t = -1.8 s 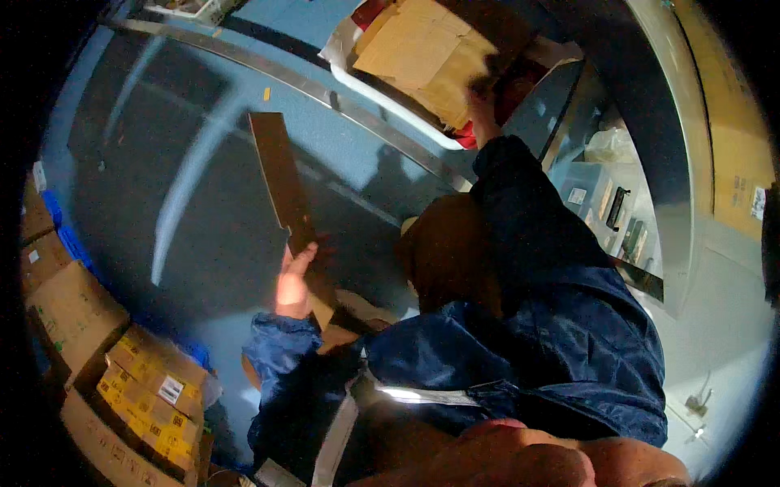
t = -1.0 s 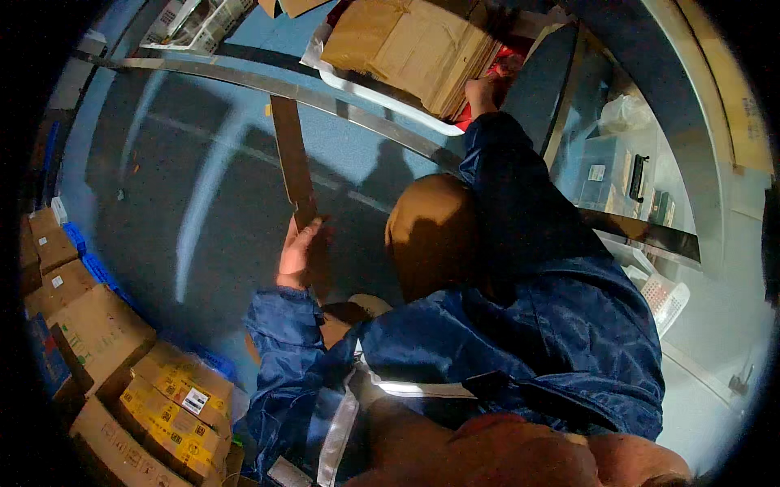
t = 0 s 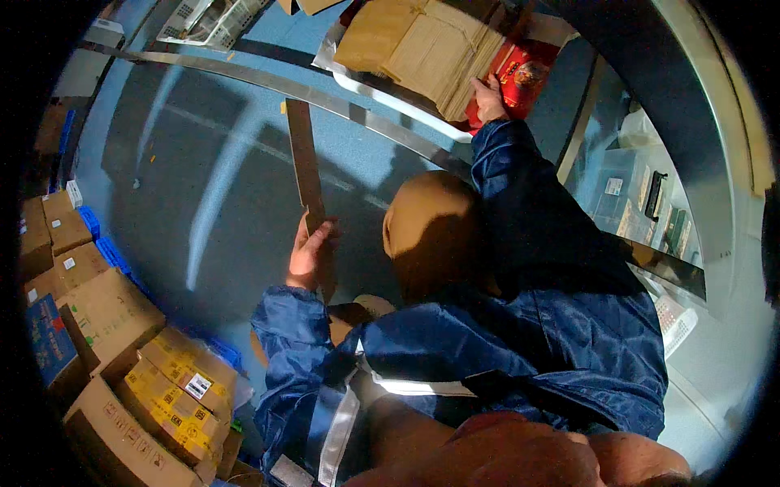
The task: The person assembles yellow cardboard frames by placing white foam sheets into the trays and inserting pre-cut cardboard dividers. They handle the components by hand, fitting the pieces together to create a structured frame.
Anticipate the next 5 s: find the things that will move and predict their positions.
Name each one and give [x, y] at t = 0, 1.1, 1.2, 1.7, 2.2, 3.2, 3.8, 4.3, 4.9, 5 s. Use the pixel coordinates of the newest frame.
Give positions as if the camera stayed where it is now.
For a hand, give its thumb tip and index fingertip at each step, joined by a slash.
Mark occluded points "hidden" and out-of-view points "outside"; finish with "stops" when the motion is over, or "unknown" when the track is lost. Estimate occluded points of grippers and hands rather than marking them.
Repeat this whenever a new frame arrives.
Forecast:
notched tan-yellow cardboard divider: [310, 197] [308, 193] [308, 193] [269, 190] [238, 199] [242, 213] [255, 209] [248, 192] [207, 212] [207, 207]
long slotted yellow cardboard divider: [503, 55] [490, 53] [493, 55] [388, 65] hidden hidden hidden hidden hidden hidden
notched yellow cardboard divider: hidden hidden hidden hidden hidden hidden [472, 62] [363, 43] [222, 151] [226, 152]
left hand: [324, 224]/[321, 207] [325, 219]/[320, 200] [325, 216]/[321, 199] [290, 209]/[287, 196] [246, 198]/[247, 188] [260, 221]/[264, 208] [268, 223]/[274, 210] [263, 205]/[273, 186] [242, 227]/[245, 196] [249, 229]/[251, 198]
right hand: [471, 79]/[484, 75] [460, 69]/[481, 73] [467, 69]/[484, 72] [458, 97]/[401, 104] unknown

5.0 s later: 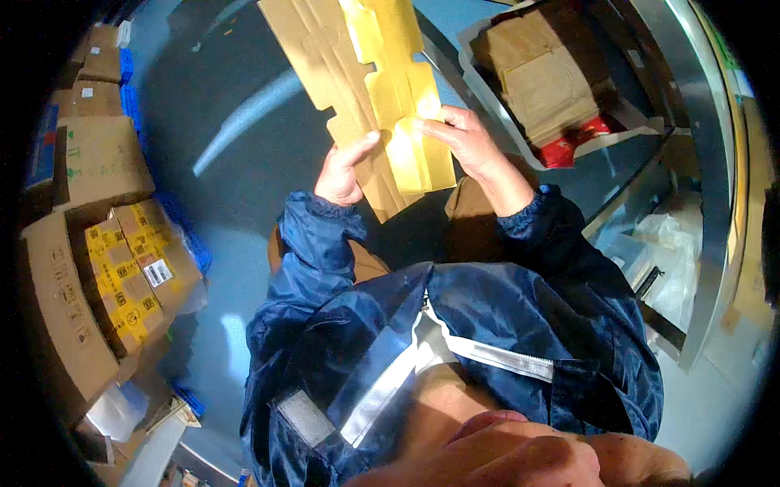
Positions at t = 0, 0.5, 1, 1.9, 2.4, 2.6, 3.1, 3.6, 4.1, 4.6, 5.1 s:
notched tan-yellow cardboard divider: [340, 97] [337, 110] [335, 112] [336, 111] [337, 113] [332, 114] [359, 103] [345, 108] [349, 119] [357, 122] [366, 117]
notched yellow cardboard divider: [396, 67] [526, 62] hidden hidden hidden hidden hidden hidden hidden hidden hidden
notched yellow cardboard divider: hidden hidden hidden [557, 121] [560, 114] [565, 91] [402, 79] [546, 97] hidden hidden hidden
left hand: [375, 136]/[379, 115] [353, 123]/[359, 100] [350, 127]/[359, 112] [352, 134]/[363, 120] [353, 135]/[362, 117] [351, 134]/[359, 117] [376, 129]/[389, 118] [355, 124]/[371, 108] [364, 141]/[372, 127] [372, 144]/[374, 128] [377, 137]/[380, 122]
right hand: [416, 124]/[408, 122] [516, 87]/[514, 76] [547, 111]/[563, 108] [537, 102]/[542, 106] [557, 118]/[556, 116] [561, 105]/[562, 99] [426, 117]/[426, 102] [557, 80]/[565, 81] [536, 85]/[552, 88] [503, 88]/[515, 67] [530, 106]/[549, 102]

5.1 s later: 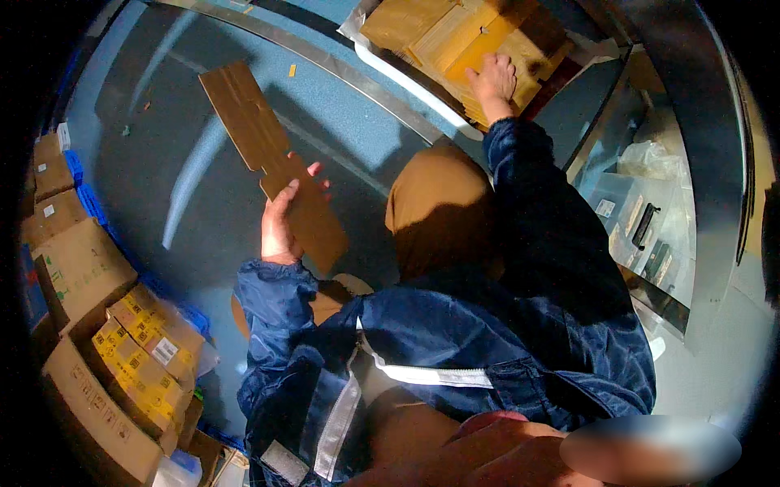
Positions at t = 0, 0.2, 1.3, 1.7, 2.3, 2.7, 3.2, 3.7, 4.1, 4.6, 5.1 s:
notched tan-yellow cardboard divider: [275, 163] [276, 162] [271, 164] [272, 164] [251, 164] [235, 172] [245, 242] [296, 248] [233, 221] [314, 249] [288, 236]
notched yellow cardboard divider: hidden hidden [493, 37] [479, 7] [313, 97] [253, 108] [296, 164] [285, 243] [266, 237] [324, 253] [301, 246]
left hand: [291, 183]/[294, 158] [293, 182]/[295, 157] [290, 186]/[293, 160] [287, 181]/[300, 159] [296, 200]/[294, 152] [284, 204]/[272, 162] [222, 274]/[277, 227] [332, 278]/[316, 267] [259, 287]/[268, 252] [320, 244]/[343, 235] [298, 246]/[322, 235]
right hand: [466, 69]/[487, 57] [467, 60]/[485, 54] [456, 71]/[462, 66] [475, 18]/[461, 2] [350, 264]/[333, 260] [304, 146]/[303, 96] [335, 201]/[328, 194] [348, 287]/[353, 276] [323, 314]/[310, 280] [445, 74]/[446, 83] [438, 66]/[450, 74]

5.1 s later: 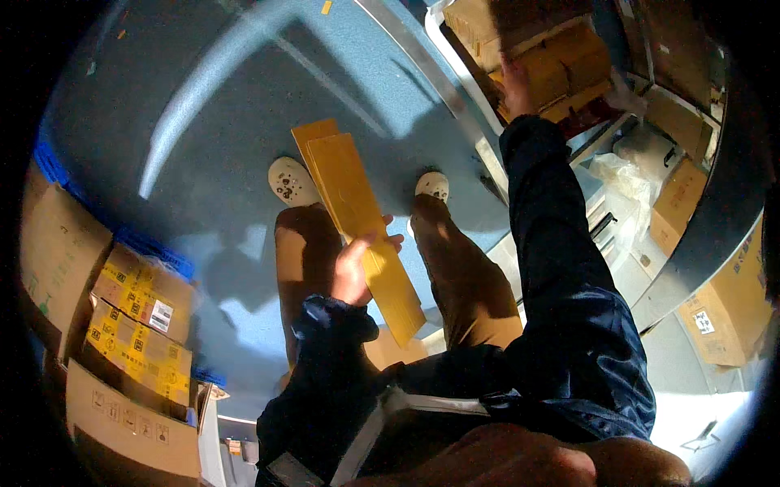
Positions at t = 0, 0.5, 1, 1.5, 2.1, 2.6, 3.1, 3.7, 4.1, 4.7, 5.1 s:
notched tan-yellow cardboard divider: [351, 222] [359, 220] [360, 218] [358, 215] [131, 409] hidden [746, 161] hidden hidden hidden hidden
long slotted yellow cardboard divider: [748, 230] [748, 230] [748, 230] [748, 230] [748, 230] [748, 230] [748, 230] [745, 255] [723, 214] hidden hidden
notched yellow cardboard divider: [363, 231] [373, 230] [373, 228] [371, 224] [158, 409] hidden [733, 173] hidden hidden hidden hidden
notched yellow cardboard divider: [548, 58] [551, 58] [548, 56] [546, 57] [386, 382] hidden [748, 289] [756, 298] stops
left hand: [368, 236]/[382, 219] [376, 235]/[389, 220] [380, 235]/[389, 214] [378, 228]/[389, 210] [142, 381]/[127, 328] unknown
right hand: [499, 55]/[503, 62] [498, 54]/[499, 55] [501, 56]/[501, 59] [510, 61]/[512, 59] [448, 371]/[442, 358] [712, 393]/[710, 376] [682, 281]/[707, 265] [689, 295]/[706, 292] [666, 258]/[685, 253] unknown

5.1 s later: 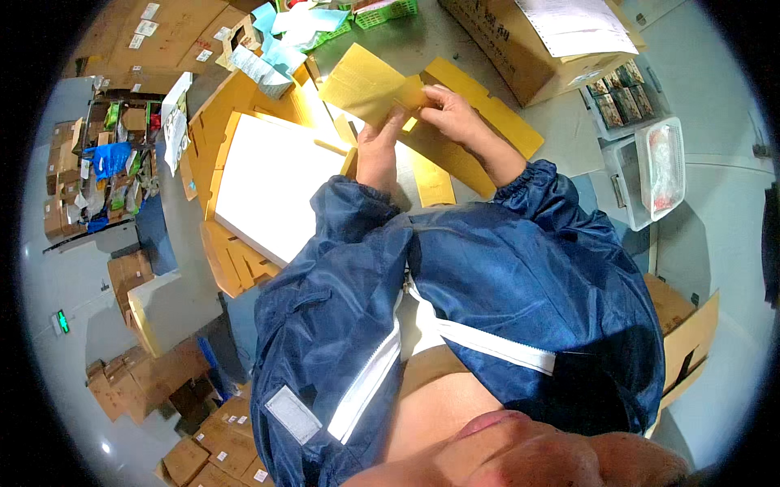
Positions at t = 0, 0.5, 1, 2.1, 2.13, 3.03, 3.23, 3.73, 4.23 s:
long slotted yellow cardboard divider: [420, 122] [375, 94] [368, 76] [391, 35] [390, 34] [396, 78] [383, 82] [391, 81] [386, 133]
left hand: [396, 110]/[398, 99] [375, 101]/[378, 91] [400, 97]/[407, 92] [398, 108]/[420, 97] [397, 110]/[423, 99] [390, 90]/[395, 71] [375, 95]/[383, 72] [373, 97]/[377, 87] [344, 128]/[357, 102]
right hand: [413, 113]/[409, 97] [439, 122]/[433, 119] [434, 112]/[430, 104] [446, 107]/[422, 101] [446, 109]/[419, 102] [414, 65]/[404, 65] [415, 76]/[396, 72] [392, 39]/[388, 47] [372, 96]/[358, 106]

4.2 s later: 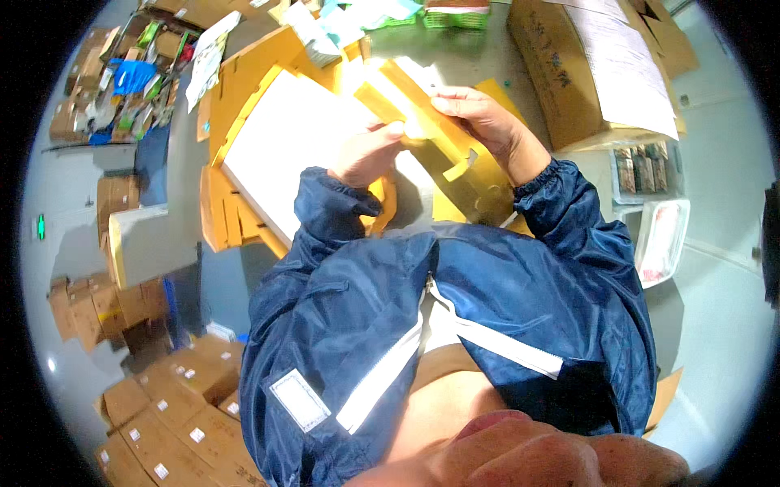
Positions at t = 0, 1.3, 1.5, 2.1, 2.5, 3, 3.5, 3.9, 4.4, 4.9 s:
long slotted yellow cardboard divider: [441, 144] [247, 219] [255, 222] [285, 202] [325, 177] [344, 231] [317, 257] [354, 245] [390, 187] [397, 187]
yellow cardboard tray with white foam sheet: [299, 146] [299, 146] [299, 146] [299, 146] [299, 146] [299, 146] [299, 146] [299, 146] [388, 206] [390, 196]
left hand: [398, 123]/[417, 103] [229, 219]/[229, 207] [236, 221]/[237, 208] [256, 205]/[257, 196] [264, 191]/[269, 183] [273, 224]/[269, 215] [314, 253]/[312, 243] [323, 237]/[334, 223] [300, 170]/[295, 166] [304, 190]/[303, 185]
right hand: [435, 102]/[415, 106] [257, 232]/[252, 203] [258, 234]/[257, 221] [288, 203]/[258, 166] [340, 197]/[317, 159] [387, 243]/[396, 232] [310, 274]/[328, 260] [315, 245]/[324, 230] [324, 155]/[329, 152] [328, 179]/[334, 175]

